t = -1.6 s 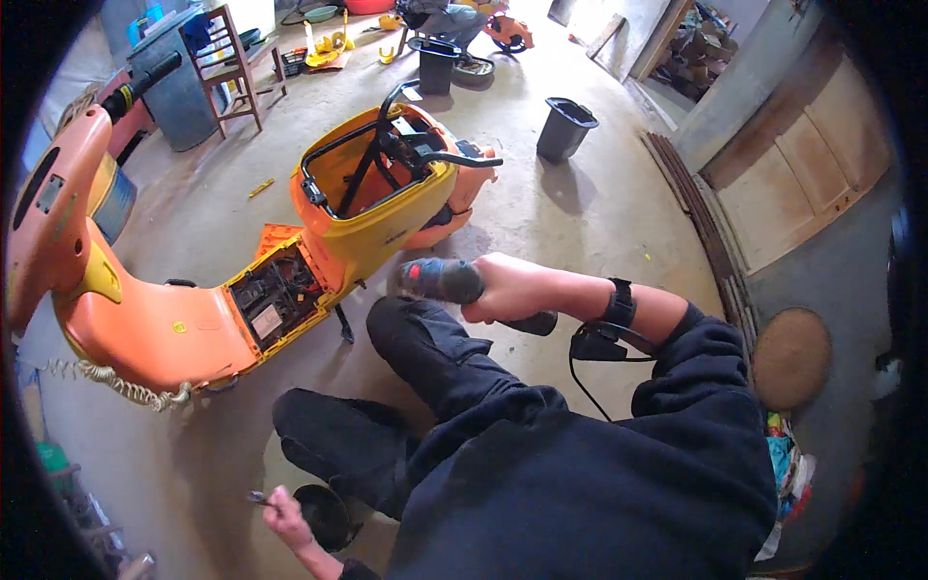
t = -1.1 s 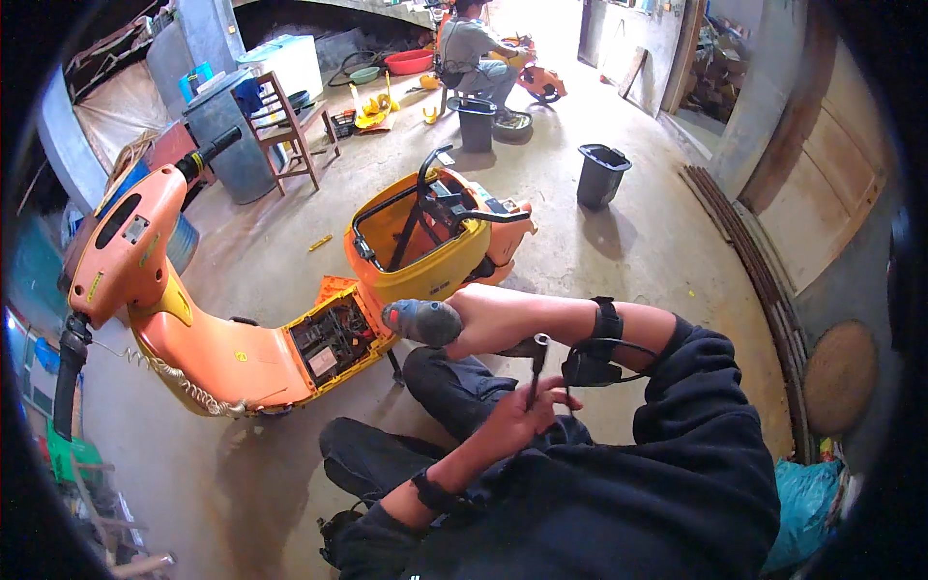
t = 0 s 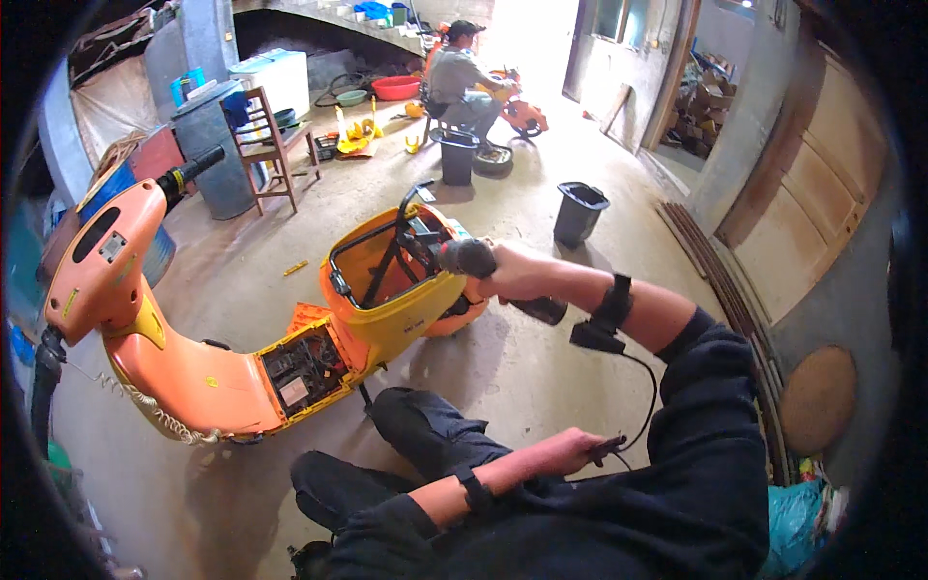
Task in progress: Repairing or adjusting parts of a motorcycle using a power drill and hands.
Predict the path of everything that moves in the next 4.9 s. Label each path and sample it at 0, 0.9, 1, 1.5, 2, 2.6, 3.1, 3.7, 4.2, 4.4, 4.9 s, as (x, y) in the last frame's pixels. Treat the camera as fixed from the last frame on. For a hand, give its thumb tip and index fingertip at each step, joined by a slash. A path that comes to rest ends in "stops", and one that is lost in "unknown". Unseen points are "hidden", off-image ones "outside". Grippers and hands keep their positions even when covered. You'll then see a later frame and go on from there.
blue cordless power drill: (467, 258) (400, 411) (397, 408) (421, 391) (416, 409) (418, 416) (424, 438) (420, 449) (413, 448) (411, 443) (428, 412)
dark metal socket wrench: (608, 445) (282, 544) (313, 543) (413, 530) (395, 533) (398, 548) hidden hidden hidden hidden hidden
left hand: (599, 455)/(618, 447) (292, 543)/(297, 543) (327, 553)/(325, 553) (430, 533)/(426, 534) (404, 533)/(399, 533) (345, 567)/(349, 570) (347, 564)/(348, 566) (340, 568)/(340, 568) outside/(268, 575) (264, 536)/(268, 539) (304, 421)/(311, 421)
right hand: (478, 291)/(468, 279) (424, 434)/(414, 418) (425, 431)/(414, 418) (450, 413)/(428, 402) (436, 424)/(413, 415) (435, 434)/(420, 426) (443, 457)/(436, 440) (438, 467)/(433, 452) (436, 466)/(431, 452) (441, 465)/(432, 455) (450, 452)/(430, 439)

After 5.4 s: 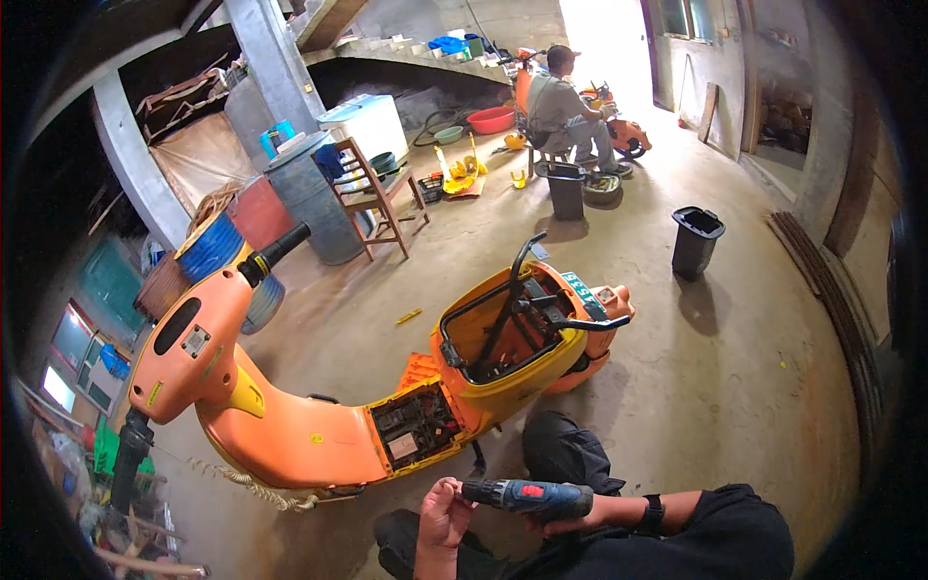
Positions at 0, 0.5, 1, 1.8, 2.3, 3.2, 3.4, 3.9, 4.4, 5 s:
blue cordless power drill: (532, 497) (520, 503) (523, 510) (527, 508) (526, 512) (504, 522) (503, 529) (502, 527) (508, 531) (537, 515)
right hand: (546, 530)/(523, 511) (535, 533)/(509, 513) (540, 537)/(522, 529) (537, 538)/(520, 528) (538, 542)/(518, 531) (518, 549)/(500, 528) (512, 556)/(497, 533) (511, 556)/(498, 530) (515, 555)/(505, 537) (532, 549)/(515, 527)

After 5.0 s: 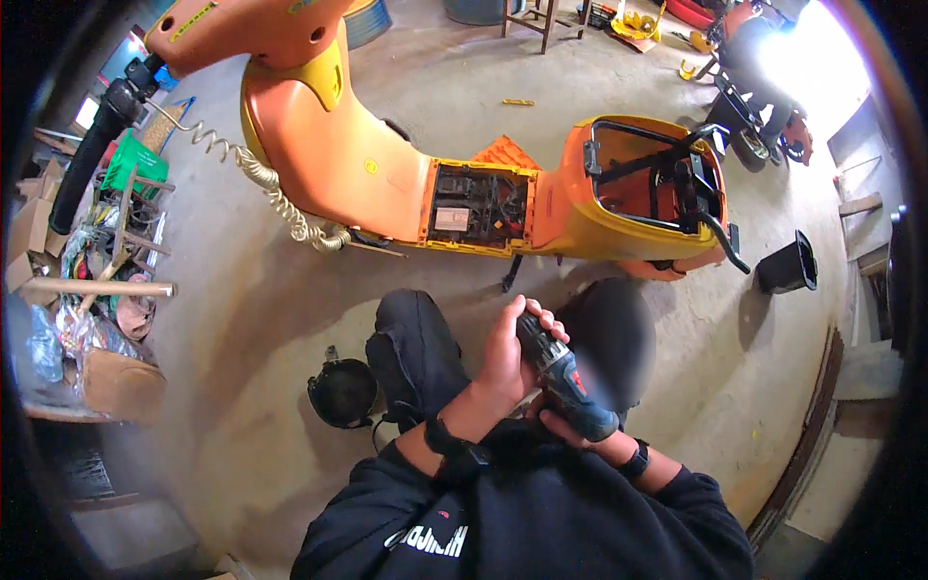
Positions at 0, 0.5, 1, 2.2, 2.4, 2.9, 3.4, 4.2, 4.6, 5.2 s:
blue cordless power drill: (568, 383) (561, 363) (556, 384) (571, 439) (572, 439) (564, 445) (566, 449) (563, 448) (567, 446) (559, 443)
left hand: (518, 298)/(535, 313) (498, 315)/(511, 318) (516, 312)/(522, 323) (535, 348)/(539, 371) (536, 349)/(539, 371) (547, 355)/(547, 373) (545, 355)/(547, 373) (549, 357)/(550, 374) (542, 349)/(542, 368) (546, 345)/(546, 361)
right hand: (540, 417)/(538, 381) (544, 397)/(552, 366) (529, 420)/(533, 379) (542, 457)/(536, 448) (543, 456)/(538, 448) (543, 456)/(543, 442) (539, 459)/(540, 447) (540, 457)/(539, 444) (541, 460)/(537, 445) (539, 454)/(538, 437)

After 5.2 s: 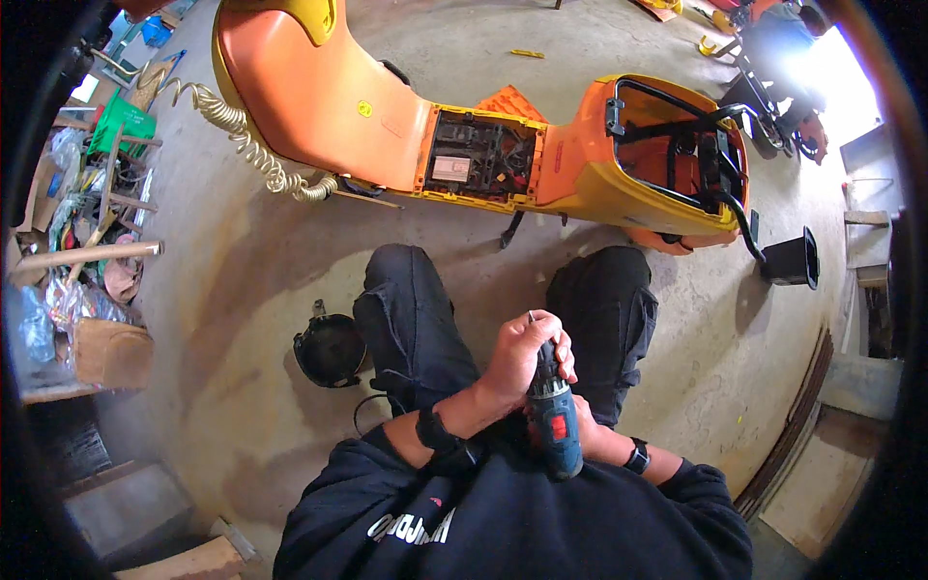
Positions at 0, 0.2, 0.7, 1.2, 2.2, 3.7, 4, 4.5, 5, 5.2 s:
blue cordless power drill: (554, 420) (552, 422) (559, 417) (558, 377) (576, 381) (578, 383) (574, 362) (563, 319) (723, 314) (766, 353)
left hand: (553, 322)/(551, 340) (549, 323)/(547, 341) (550, 319)/(546, 338) (522, 289)/(526, 303) (511, 296)/(542, 301) (513, 305)/(527, 306) (509, 292)/(520, 297) (510, 260)/(515, 269) (617, 241)/(622, 255) (705, 242)/(712, 254)
right hand: (533, 431)/(533, 413) (531, 433)/(530, 415) (533, 432)/(530, 419) (533, 403)/(532, 370) (546, 416)/(537, 390) (552, 422)/(545, 385) (554, 406)/(545, 373) (562, 353)/(546, 333) (730, 345)/(708, 321) (771, 395)/(758, 371)

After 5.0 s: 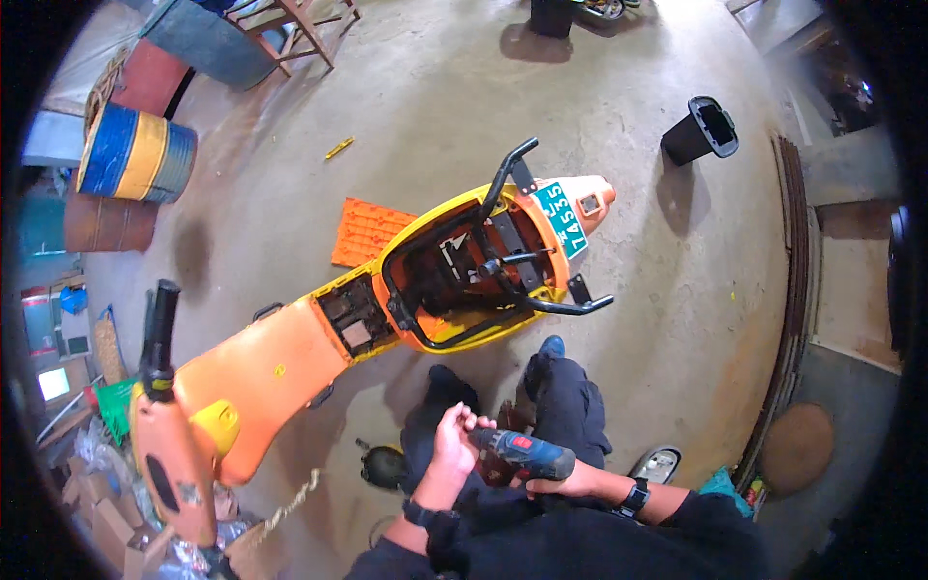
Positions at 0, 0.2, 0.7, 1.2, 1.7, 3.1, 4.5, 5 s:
blue cordless power drill: (526, 452) (581, 454) (629, 376) (619, 325) (659, 245) (697, 203) (778, 170) (659, 309)
small screwdriver bit: hidden hidden (568, 316) (563, 279) hidden hidden hidden hidden
left hand: (459, 403)/(464, 415) (510, 386)/(517, 397) (565, 312)/(593, 312) (579, 332)/(607, 332) (748, 390)/(745, 382) (718, 459)/(721, 456) (753, 493)/(746, 490) (687, 425)/(693, 413)
right hand: (524, 483)/(509, 469) (576, 494)/(566, 478) (639, 403)/(620, 355) (636, 353)/(614, 307) (672, 282)/(658, 236) (691, 240)/(690, 226) (779, 220)/(778, 207) (673, 355)/(667, 340)

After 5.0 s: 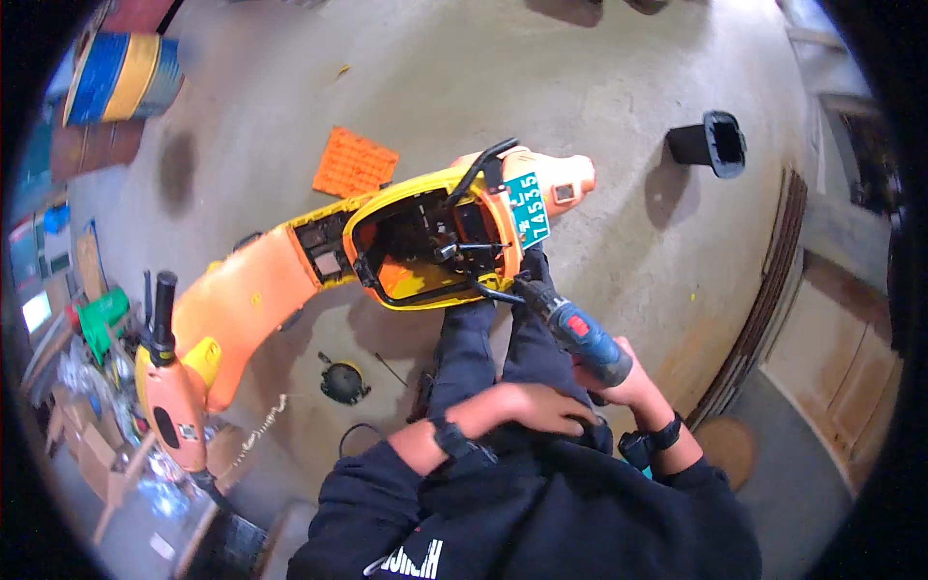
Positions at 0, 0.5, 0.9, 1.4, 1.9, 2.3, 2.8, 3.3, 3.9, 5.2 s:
blue cordless power drill: (580, 335) (546, 338) (545, 340) (544, 339) (545, 340) (546, 340) (544, 340) (546, 339) (546, 332) (555, 333)
left hand: (577, 434)/(590, 422) (508, 291)/(533, 296) (511, 290)/(529, 295) (511, 285)/(531, 293) (513, 285)/(531, 291) (504, 284)/(531, 290) stops
right hand: (579, 378)/(578, 364) (563, 359)/(551, 316) (563, 349)/(550, 309) (552, 356)/(549, 323) (558, 354)/(554, 327) (562, 352)/(556, 326) (561, 349)/(554, 324) (559, 349)/(551, 319) (556, 345)/(553, 314) (571, 344)/(559, 311)

